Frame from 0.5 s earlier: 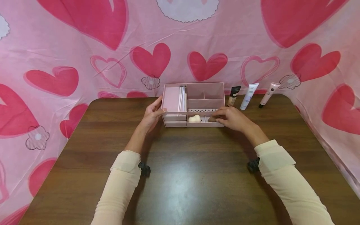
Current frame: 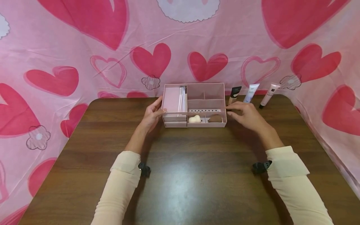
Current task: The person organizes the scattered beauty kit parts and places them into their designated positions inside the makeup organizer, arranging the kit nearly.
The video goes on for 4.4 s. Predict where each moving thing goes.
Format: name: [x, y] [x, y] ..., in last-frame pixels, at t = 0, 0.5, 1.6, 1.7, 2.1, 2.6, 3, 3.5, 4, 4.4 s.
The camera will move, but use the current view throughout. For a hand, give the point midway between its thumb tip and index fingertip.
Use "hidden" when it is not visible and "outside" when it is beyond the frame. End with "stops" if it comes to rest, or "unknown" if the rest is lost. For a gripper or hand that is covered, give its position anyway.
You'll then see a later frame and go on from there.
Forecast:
pink cosmetic tube: [269, 95] [269, 95] [269, 95] [269, 95] [270, 96] [271, 95] [270, 95] [268, 93] [255, 92] [243, 91]
right hand: [229, 110] [270, 85] [276, 85] [277, 85] [280, 84] [281, 84] [278, 82] [275, 79] [261, 78] [247, 77]

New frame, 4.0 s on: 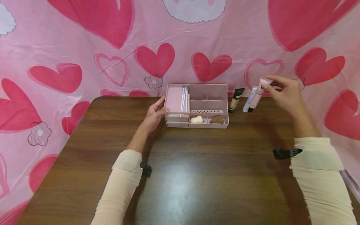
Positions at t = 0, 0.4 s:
pink cosmetic tube: [259, 94] [247, 93]
right hand: [265, 80] [251, 79]

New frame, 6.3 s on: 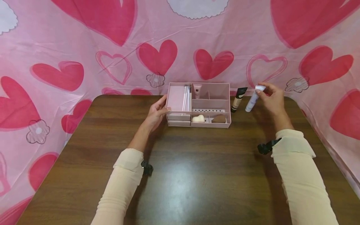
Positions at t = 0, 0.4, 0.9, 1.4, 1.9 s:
white and pale blue tube: [255, 98] [255, 98] [257, 92] [262, 80] [263, 67]
right hand: [259, 87] [261, 87] [265, 79] [270, 64] [272, 48]

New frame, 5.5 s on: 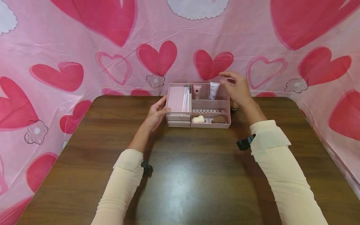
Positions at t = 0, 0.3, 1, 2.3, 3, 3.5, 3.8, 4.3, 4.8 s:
black and beige foundation tube: [235, 106] [235, 106] [235, 106] [238, 101] [241, 92] [239, 86] [237, 82] [228, 85] [226, 91]
right hand: [221, 76] [232, 73] [245, 85] [243, 90] [245, 81] [243, 72] [242, 68] [233, 73] [227, 83]

